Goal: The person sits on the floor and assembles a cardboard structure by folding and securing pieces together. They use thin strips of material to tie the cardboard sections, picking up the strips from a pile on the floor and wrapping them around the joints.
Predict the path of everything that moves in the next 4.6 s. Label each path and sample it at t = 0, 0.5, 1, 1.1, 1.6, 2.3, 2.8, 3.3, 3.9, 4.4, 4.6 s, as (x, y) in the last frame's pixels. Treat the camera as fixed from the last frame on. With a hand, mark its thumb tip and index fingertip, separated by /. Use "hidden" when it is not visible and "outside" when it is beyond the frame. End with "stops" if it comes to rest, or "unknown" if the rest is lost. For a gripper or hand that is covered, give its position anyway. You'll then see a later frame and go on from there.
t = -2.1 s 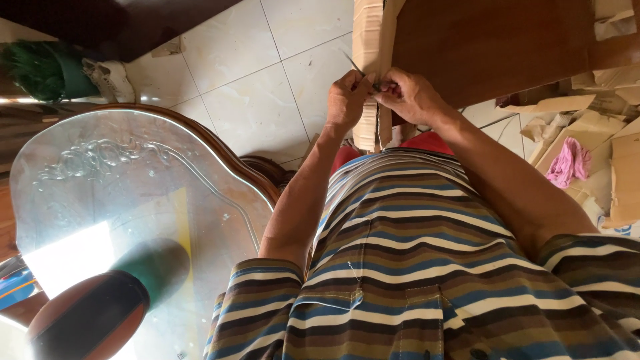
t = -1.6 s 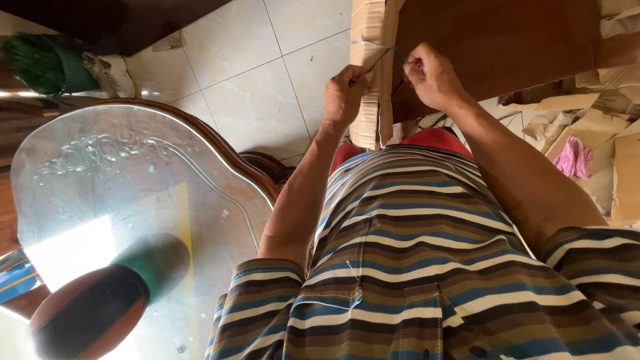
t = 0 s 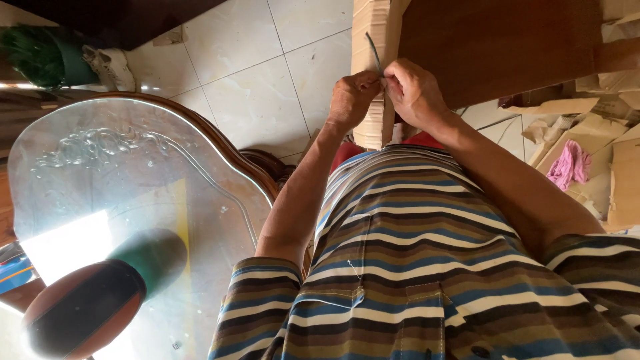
short dark tie strip: (379, 68) (375, 81) (380, 86) (380, 86) (380, 82) (378, 86) (381, 91) (378, 96) (369, 87) (385, 81) (389, 84)
left hand: (380, 85)/(383, 87) (364, 87)/(366, 74) (372, 100)/(374, 86) (376, 97)/(373, 83) (368, 81)/(370, 81) (345, 94)/(346, 99) (353, 71)/(353, 83) (348, 77)/(351, 87) (366, 69)/(367, 76) (388, 118)/(378, 103) (368, 109)/(383, 106)
right hand: (392, 80)/(390, 80) (381, 83)/(384, 81) (383, 79)/(381, 88) (384, 78)/(382, 88) (383, 78)/(379, 76) (410, 75)/(417, 82) (395, 56)/(402, 68) (401, 56)/(404, 73) (368, 87)/(370, 95) (384, 74)/(384, 88) (389, 74)/(389, 87)

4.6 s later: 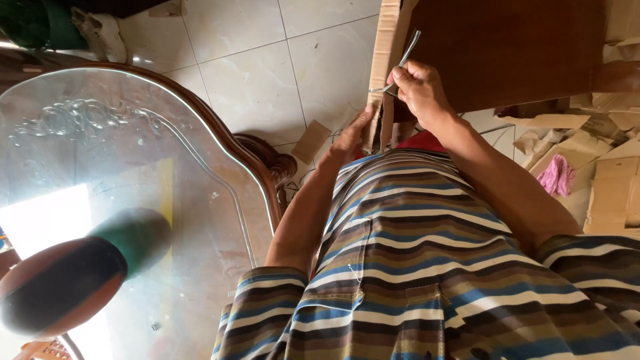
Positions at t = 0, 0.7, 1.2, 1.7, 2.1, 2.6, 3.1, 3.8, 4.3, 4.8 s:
short dark tie strip: (392, 82) (396, 83) (397, 80) (397, 81) (403, 77) (401, 75) (391, 62) (387, 72) (390, 77) (386, 83)
left hand: (369, 106)/(383, 104) (386, 103)/(368, 87) (394, 104)/(370, 88) (389, 108)/(371, 81) (393, 86)/(394, 84) (389, 86)/(391, 82) (388, 84)/(390, 90) (387, 79)/(389, 84) (385, 93)/(380, 70) (382, 91)/(376, 65)
right hand: (393, 72)/(392, 85) (398, 69)/(397, 85) (401, 68)/(394, 79) (401, 67)/(397, 78) (410, 59)/(405, 70) (408, 57)/(408, 58) (400, 47)/(396, 34) (387, 85)/(394, 83) (390, 79)/(395, 73) (390, 88)/(391, 83)

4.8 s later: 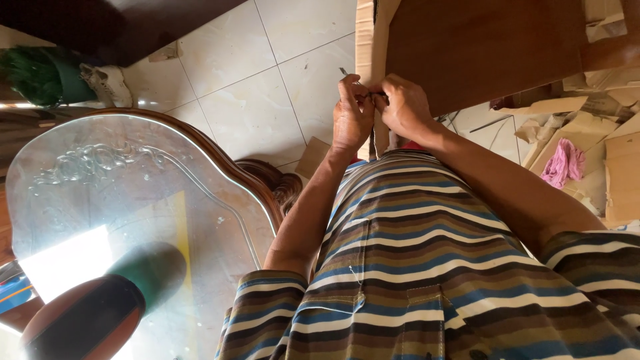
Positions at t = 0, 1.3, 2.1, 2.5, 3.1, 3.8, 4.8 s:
short dark tie strip: (370, 94) (371, 89) (377, 96) (377, 96) (380, 94) (383, 101) (372, 96)
left hand: (368, 102)/(358, 79) (374, 100)/(373, 96) (367, 101)/(366, 100) (362, 107)/(361, 105) (374, 97)/(373, 102) (369, 104)/(365, 110) (367, 101)/(344, 69)
right hand: (375, 98)/(375, 94) (375, 94)/(375, 98) (388, 84)/(388, 89) (392, 90)/(394, 91) (396, 70)/(394, 83) (398, 68)/(395, 82) (451, 211)/(444, 215)

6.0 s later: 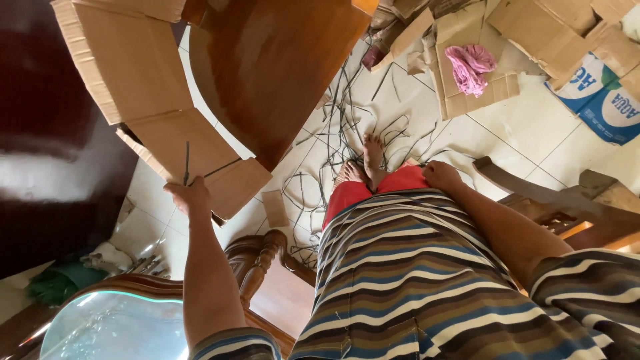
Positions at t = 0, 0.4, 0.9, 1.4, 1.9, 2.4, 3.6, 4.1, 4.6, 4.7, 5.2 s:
long grey-black plastic strip: hidden hidden hidden hidden hidden hidden (323, 175) (324, 168) (331, 160) (334, 157) (330, 144)
left hand: (199, 178)/(178, 181) (200, 178)/(179, 182) (203, 182)/(182, 184) (227, 205)/(214, 212) (390, 211)/(385, 216) (413, 210)/(408, 213) (326, 180)/(328, 186) (321, 168)/(323, 173) (329, 155)/(329, 159) (333, 153)/(334, 157) (343, 141)/(339, 136)
right hand: (423, 170)/(424, 170) (423, 181)/(424, 180) (428, 177)/(431, 176) (448, 158)/(450, 157) (459, 135)/(464, 135) (442, 147)/(446, 147) (319, 121)/(310, 109) (324, 113)/(317, 108) (342, 127)/(336, 126) (346, 136)/(338, 134) (342, 141)/(331, 139)

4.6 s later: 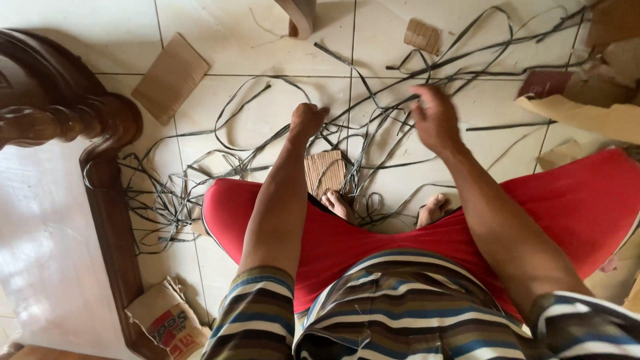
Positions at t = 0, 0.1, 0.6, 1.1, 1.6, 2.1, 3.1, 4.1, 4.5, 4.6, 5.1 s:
long grey-black plastic strip: (324, 120) (331, 121) (365, 99) (385, 69) (408, 111) (405, 151) (405, 151) (405, 151) hidden hidden hidden
black plastic strip: (508, 126) (508, 126) (508, 126) (508, 126) (508, 126) (508, 126) (529, 122) (517, 106) (527, 106) (517, 112) (474, 95)
left hand: (330, 110)/(322, 115) (338, 117)/(331, 120) (389, 120)/(389, 107) (399, 119)/(404, 93) (381, 118)/(379, 110) (363, 133)/(357, 118) (371, 134)/(364, 116) (385, 130)/(377, 114) (419, 115)/(402, 124) (413, 122)/(401, 131) (362, 123)/(363, 124)
right hand: (419, 101)/(414, 85) (393, 119)/(386, 102) (384, 119)/(375, 94) (431, 76)/(430, 78) (450, 117)/(447, 118) (443, 116)/(446, 111) (493, 122)/(501, 119) (478, 112)/(480, 116) (391, 138)/(387, 136) (376, 153)/(374, 149) (436, 106)/(429, 92)

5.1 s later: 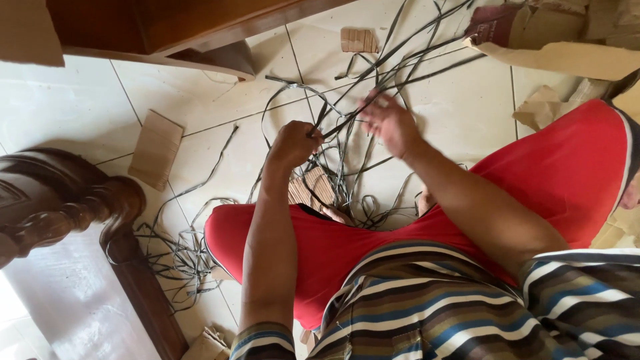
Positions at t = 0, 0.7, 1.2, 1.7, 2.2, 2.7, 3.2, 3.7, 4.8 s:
black plastic strip: (385, 92) (389, 61) (386, 100) (365, 109) (382, 51) (339, 126) (305, 126) (292, 115) (271, 126)
left hand: (319, 141)/(322, 141) (304, 132)/(299, 118) (299, 114)/(294, 101) (315, 90)/(337, 98) (345, 105)/(384, 132) (315, 88)/(336, 80) (262, 81)/(285, 83) (220, 82)/(245, 78) (280, 87)/(304, 92)
right hand: (378, 105)/(370, 94) (405, 66)/(391, 68) (409, 95)/(400, 97) (392, 111)/(380, 108) (403, 66)/(400, 75) (364, 117)/(365, 127) (361, 110)/(358, 121) (372, 95)/(369, 105) (323, 141)/(320, 116)

